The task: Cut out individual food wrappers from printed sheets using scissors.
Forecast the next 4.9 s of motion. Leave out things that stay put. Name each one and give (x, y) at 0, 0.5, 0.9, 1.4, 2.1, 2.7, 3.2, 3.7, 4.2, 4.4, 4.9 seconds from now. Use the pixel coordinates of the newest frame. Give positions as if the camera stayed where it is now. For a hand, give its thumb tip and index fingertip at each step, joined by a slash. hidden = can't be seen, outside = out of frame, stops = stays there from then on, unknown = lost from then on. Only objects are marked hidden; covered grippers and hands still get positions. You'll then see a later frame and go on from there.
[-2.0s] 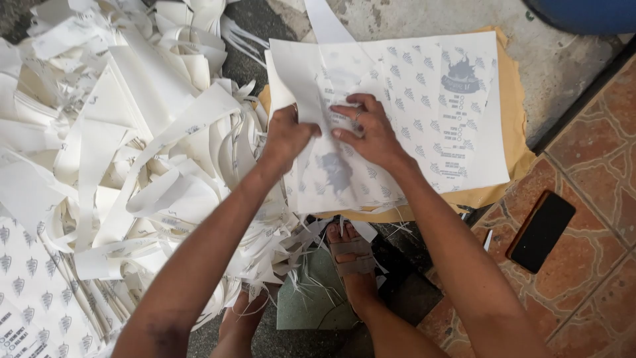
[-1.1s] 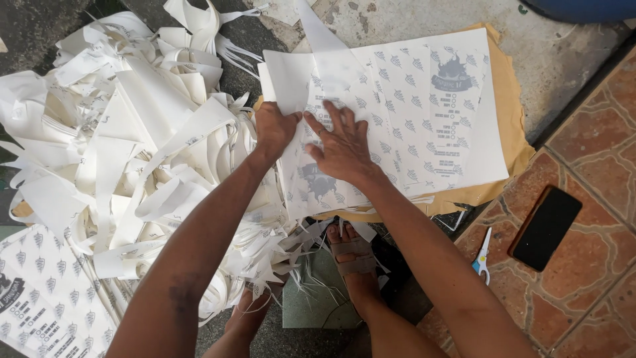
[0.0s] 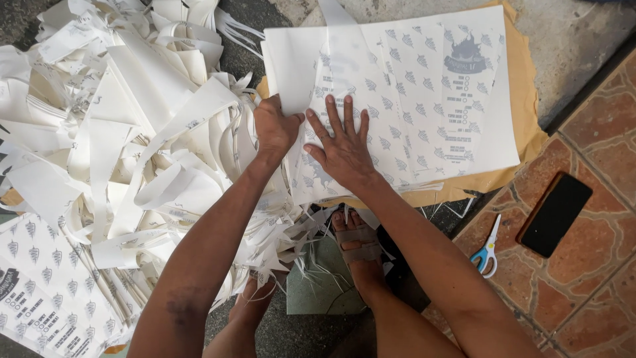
stack of printed food wrappers: (313, 124) (313, 118) (328, 105) (360, 112) (389, 112) (384, 118) (382, 119) (361, 116) (364, 107) (361, 105) (365, 114)
white paper scrap: (338, 20) (338, 20) (334, 10) (394, 8) hidden hidden hidden (392, 86) (433, 72) (497, 81) hidden
left hand: (304, 116)/(286, 106) (313, 113)/(304, 100) (330, 118)/(324, 92) (354, 98)/(344, 73) (371, 108)/(373, 81) (357, 105)/(370, 82) (355, 106)/(367, 87) (350, 80)/(346, 90) (357, 73)/(343, 97) (351, 74)/(339, 99) (357, 96)/(354, 91)
right hand: (306, 147)/(308, 111) (303, 143)/(312, 116) (329, 73)/(342, 55) (374, 93)/(370, 94) (395, 120)/(402, 116) (412, 112)/(417, 104) (415, 101)/(418, 106) (432, 109)/(443, 87) (434, 77)/(439, 71) (498, 85)/(503, 86) (402, 93)/(417, 99)

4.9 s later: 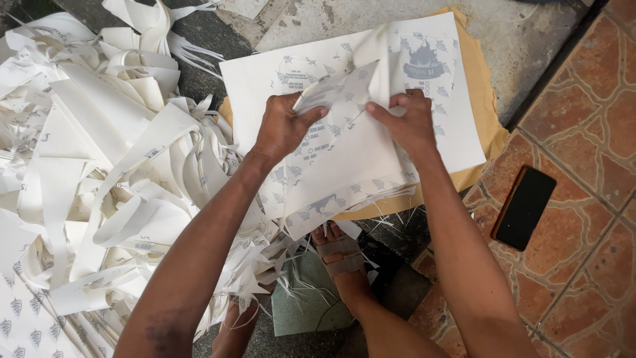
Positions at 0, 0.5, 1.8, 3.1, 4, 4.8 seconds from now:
stack of printed food wrappers: (333, 129) (340, 137) (352, 142) (320, 140) (322, 157) (320, 156)
left hand: (322, 113)/(319, 109) (319, 119)/(319, 113) (329, 137)/(339, 126) (310, 120)/(301, 131) (289, 117)/(290, 123) (286, 128)/(287, 128)
right hand: (368, 106)/(384, 111) (414, 134)/(427, 101) (388, 101)/(393, 101) (371, 142)/(376, 140) (378, 137)/(383, 138) (378, 146)/(383, 151)

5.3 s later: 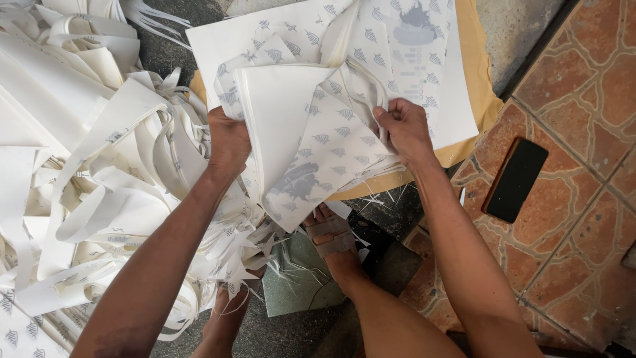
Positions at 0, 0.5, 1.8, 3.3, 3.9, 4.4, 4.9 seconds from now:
stack of printed food wrappers: (300, 134) (301, 136) (174, 79) (246, 84) (191, 101) (191, 89) (146, 80)
left hand: (267, 105)/(266, 99) (259, 108)/(254, 100) (142, 73)/(129, 68) (224, 98)/(218, 96) (188, 107)/(180, 100) (179, 102)/(166, 84) (129, 89)/(112, 67)
right hand: (374, 110)/(377, 117) (384, 134)/(391, 126) (312, 133)/(310, 143) (328, 119)/(321, 123) (341, 153)/(334, 151) (311, 150)/(305, 132) (321, 131)/(325, 128)

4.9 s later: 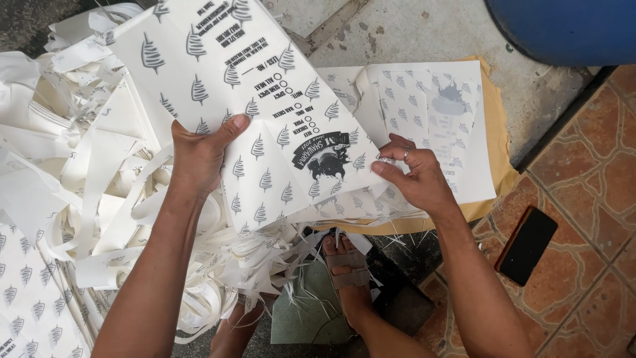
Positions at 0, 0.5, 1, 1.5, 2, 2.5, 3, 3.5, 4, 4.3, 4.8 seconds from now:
stack of printed food wrappers: (253, 104) (261, 106) (262, 110) (264, 110) (269, 110) (239, 70) (285, 98) (326, 130) (341, 138) (335, 140) (354, 127)
left hand: (247, 109)/(238, 91) (250, 109)/(242, 97) (253, 116)/(245, 108) (251, 116)/(244, 112) (256, 113)/(254, 115) (220, 75)/(205, 92) (267, 114)/(258, 118) (235, 137)/(227, 122) (288, 153)/(279, 138) (288, 157)/(279, 145) (315, 137)/(303, 129)
right hand: (373, 168)/(376, 167) (377, 152)/(376, 153) (363, 161)/(371, 160) (368, 149)/(375, 145) (376, 151)/(383, 150) (354, 187)/(350, 166) (342, 142)/(347, 130) (374, 151)/(381, 136) (381, 153)/(386, 142) (377, 157)/(380, 149) (388, 141)/(406, 127)

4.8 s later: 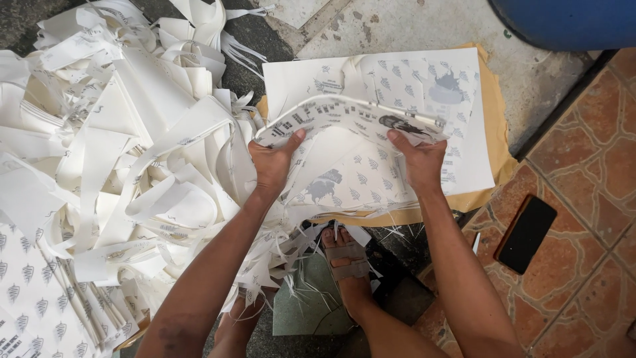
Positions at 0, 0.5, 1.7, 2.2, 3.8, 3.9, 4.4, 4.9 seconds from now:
stack of printed food wrappers: (348, 117) (357, 103) (278, 138) (255, 143) (219, 190) (194, 198) (85, 147) (107, 174)
thin white paper edge strip: hidden hidden (369, 128) (356, 129) (350, 154) (357, 154) hidden hidden
left hand: (309, 129)/(296, 121) (320, 119)/(306, 111) (232, 156)/(220, 156) (207, 167)/(195, 167) (165, 208)/(153, 198) (134, 215)/(119, 197) (23, 211)/(46, 191) (45, 237)/(52, 252)
right hand: (382, 131)/(400, 116) (403, 129)/(415, 117) (368, 170)/(370, 165) (371, 164)/(366, 138) (344, 163)/(345, 162) (350, 161)/(350, 163) (239, 203)/(230, 179) (487, 260)/(494, 260)

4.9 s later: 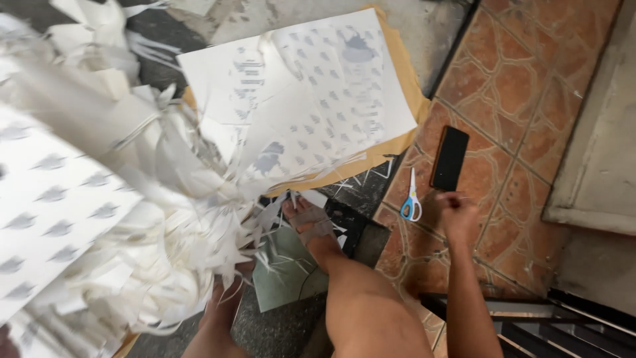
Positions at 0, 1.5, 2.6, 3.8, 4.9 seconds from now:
stack of printed food wrappers: (50, 204) (122, 238) (130, 251) (160, 264) (175, 270)
blue-handled scissors: (411, 199) (171, 217) (172, 215) (174, 221) (179, 217)
left hand: outside/(9, 296) (100, 309)/(92, 308) (92, 316)/(80, 312) (119, 322)/(105, 316) (135, 322)/(127, 317)
right hand: (436, 195)/(442, 194) (210, 201)/(203, 203) (227, 209)/(215, 214) (215, 207)/(212, 214) (217, 206)/(212, 211)

